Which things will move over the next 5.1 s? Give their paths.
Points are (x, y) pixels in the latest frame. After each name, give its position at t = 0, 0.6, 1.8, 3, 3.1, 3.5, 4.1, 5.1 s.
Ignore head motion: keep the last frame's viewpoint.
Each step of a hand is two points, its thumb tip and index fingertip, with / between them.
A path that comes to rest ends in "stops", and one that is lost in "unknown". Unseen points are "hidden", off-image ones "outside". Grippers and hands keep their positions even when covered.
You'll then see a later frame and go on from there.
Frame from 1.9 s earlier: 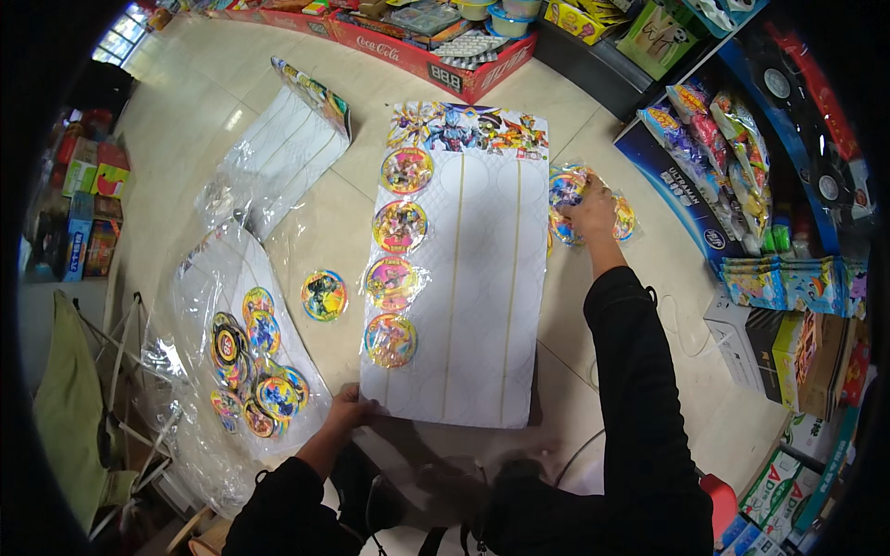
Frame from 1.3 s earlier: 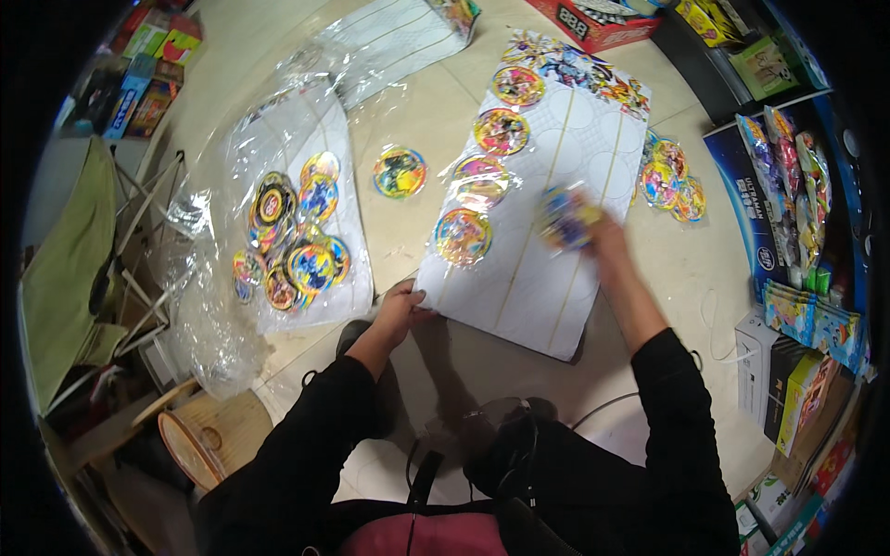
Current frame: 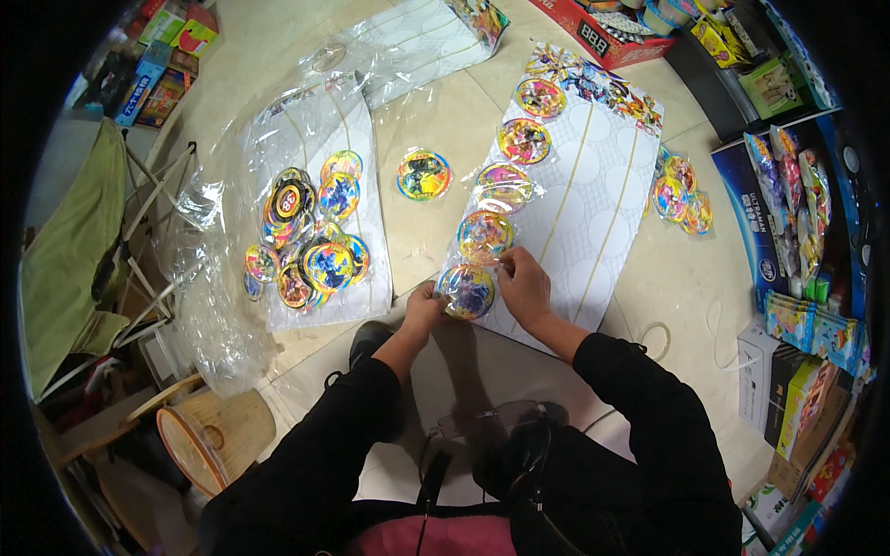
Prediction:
thin roll of double-sided tape: (654, 342) (654, 342) (654, 342) (654, 342) (654, 342) (654, 342) (649, 328) (600, 253)
left hand: (447, 295)/(450, 292) (436, 286)/(421, 271) (486, 284)/(483, 242) (582, 313)/(584, 319) (582, 316)/(582, 322) (572, 296)/(575, 289) (392, 150)/(407, 147) (508, 255)/(519, 239)
right hand: (498, 270)/(503, 260) (466, 306)/(451, 278) (562, 227)/(566, 222) (574, 322)/(587, 319) (570, 326)/(588, 323) (573, 325)/(598, 316) (633, 325)/(642, 326) (624, 255)/(618, 253)

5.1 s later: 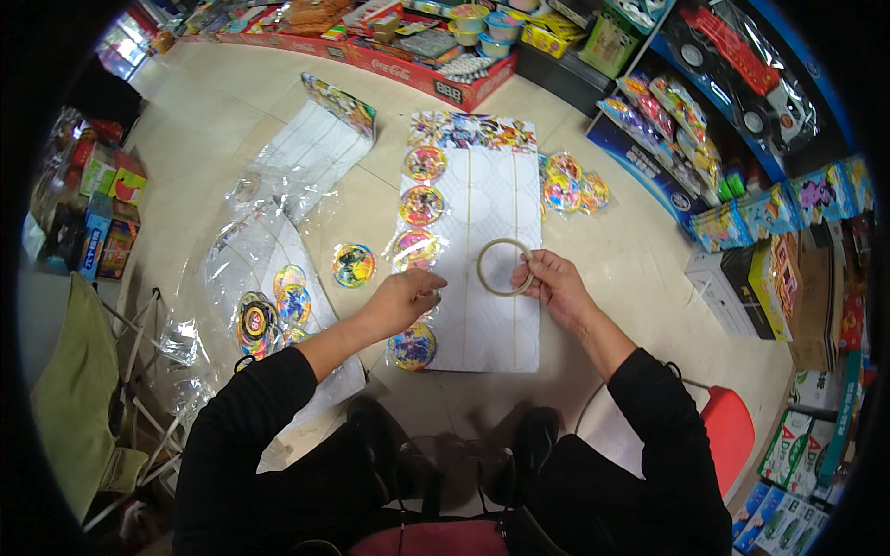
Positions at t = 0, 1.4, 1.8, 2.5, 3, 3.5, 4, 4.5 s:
thin roll of double-sided tape: (505, 267) (459, 321) (496, 308) (475, 414) (489, 414) hidden hidden hidden
long white tape backing strip: hidden (485, 228) (524, 228) (479, 261) (482, 262) hidden hidden hidden
left hand: (435, 301)/(440, 285) (457, 283)/(477, 264) (491, 324)/(499, 276) (467, 397)/(480, 410) (484, 407)/(484, 404) (477, 400)/(485, 408) (474, 378)/(482, 386) (467, 377)/(475, 384)
right hand: (528, 259)/(524, 260) (491, 178)/(490, 176) (536, 156)/(534, 158) (485, 148)/(487, 149) (480, 150)/(485, 148) (489, 165)/(489, 158) (504, 149)/(505, 138) (470, 273)/(472, 232)

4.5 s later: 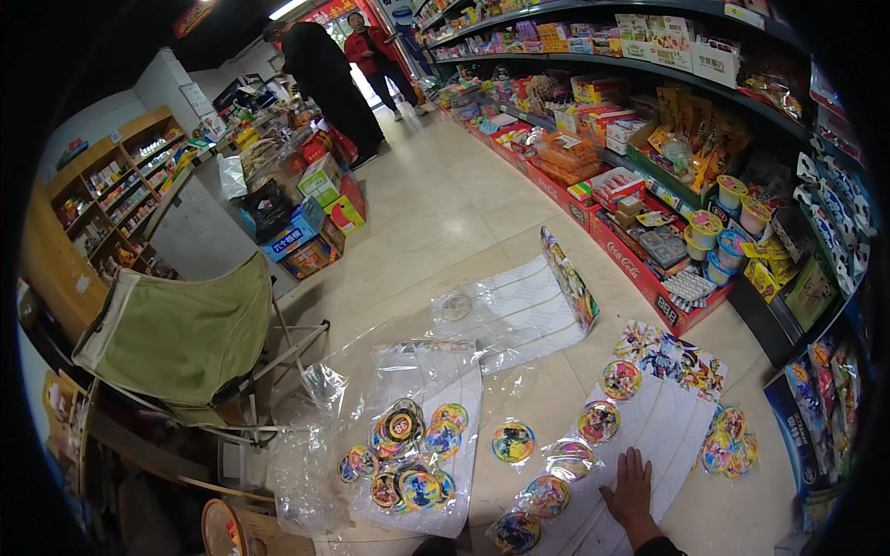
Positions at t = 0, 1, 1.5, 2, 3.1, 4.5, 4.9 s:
white display board with cartoon header: (626, 448) (626, 448) (626, 448) (626, 448) (626, 448) (614, 475) (620, 485)
long white tape backing strip: hidden (626, 464) (610, 482) (616, 485) stops
left hand: outside outside outside outside outside/(602, 544) outside/(599, 549) outside
right hand: (601, 491)/(624, 457) (556, 534)/(575, 500) (579, 536)/(587, 522) outside outside outside outside

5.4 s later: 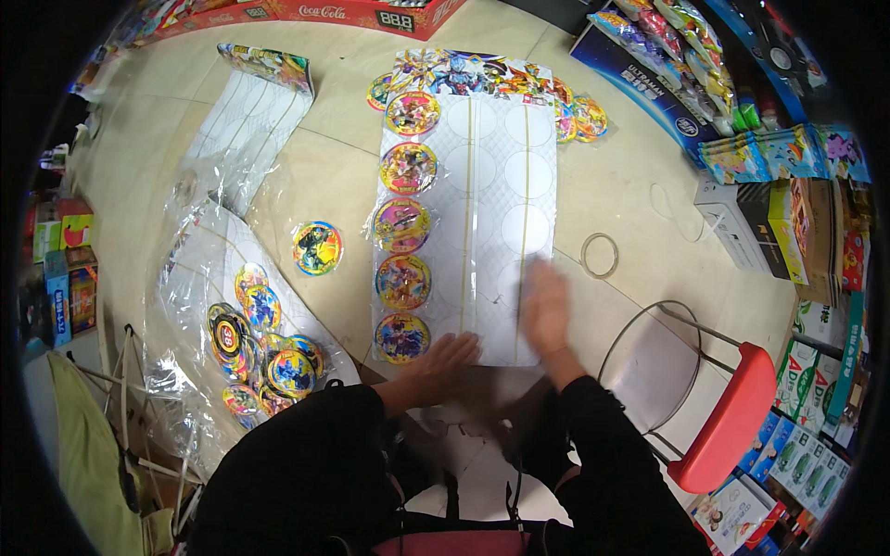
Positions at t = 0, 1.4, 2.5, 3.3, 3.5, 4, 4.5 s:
white display board with cartoon header: (466, 208) (466, 208) (459, 192) stops
left hand: (458, 381)/(472, 351) (497, 358)/(485, 313) (457, 334)/(468, 340) (459, 334)/(473, 342) stops
right hand: (524, 295)/(531, 270) (432, 197)/(446, 155) (485, 341)/(486, 334) stops

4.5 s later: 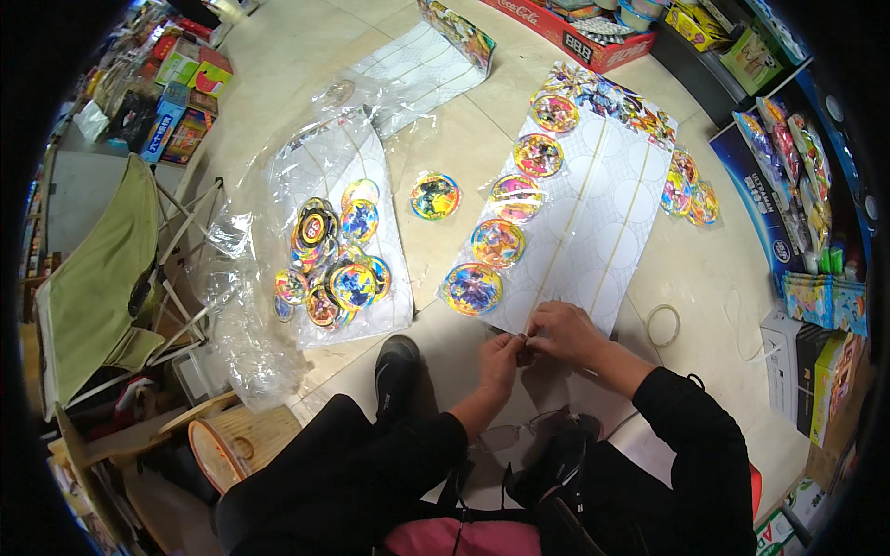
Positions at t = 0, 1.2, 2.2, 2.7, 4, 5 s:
right hand: (533, 340)/(537, 334) (536, 339)/(539, 335) (539, 321)/(540, 317) (541, 339)/(543, 334) (544, 330)/(542, 323) (526, 325)/(527, 320)

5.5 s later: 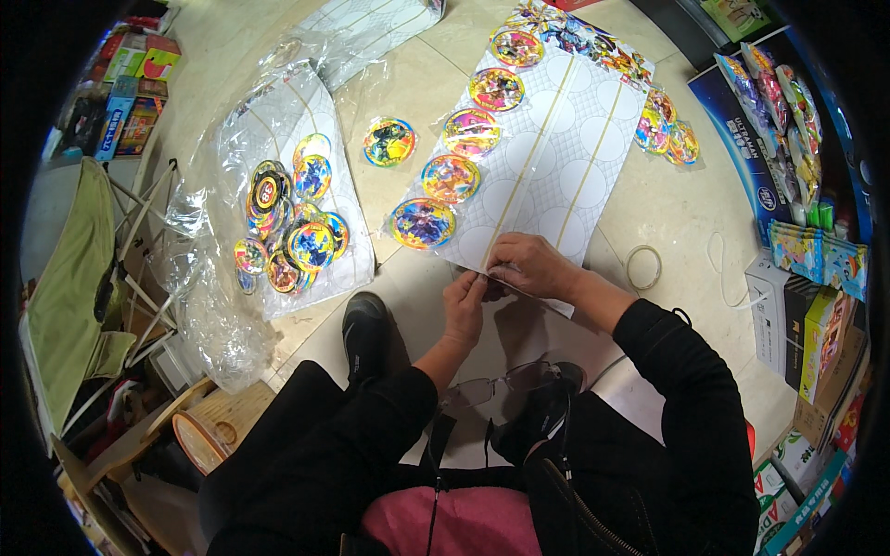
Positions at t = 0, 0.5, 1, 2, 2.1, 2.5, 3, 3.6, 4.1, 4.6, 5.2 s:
white display board with cartoon header: (534, 153) (535, 153) (534, 153) (532, 154) (532, 155) (532, 155) (535, 161) (538, 153) (562, 147) stops
long white tape backing strip: (537, 164) (537, 164) (536, 164) (531, 175) (530, 175) (530, 174) (564, 141) (595, 97) (610, 100) (631, 125) (626, 177)
left hand: (480, 275)/(495, 275) (480, 276)/(495, 279) (479, 273)/(492, 280) (478, 276)/(487, 284) (479, 276)/(487, 285) (477, 281)/(482, 290) (474, 285)/(480, 295) (479, 292)/(489, 301) (548, 300)/(542, 326) (510, 278)/(516, 269) (567, 198)/(570, 192)
right hand: (495, 273)/(496, 268) (495, 274)/(497, 269) (497, 270)/(499, 263) (500, 247)/(504, 251) (498, 256)/(504, 256) (504, 254)/(508, 247) (583, 98)/(592, 99) (638, 34)/(648, 41) (656, 46)/(662, 53) (702, 103)/(696, 103) (691, 225)/(685, 224)

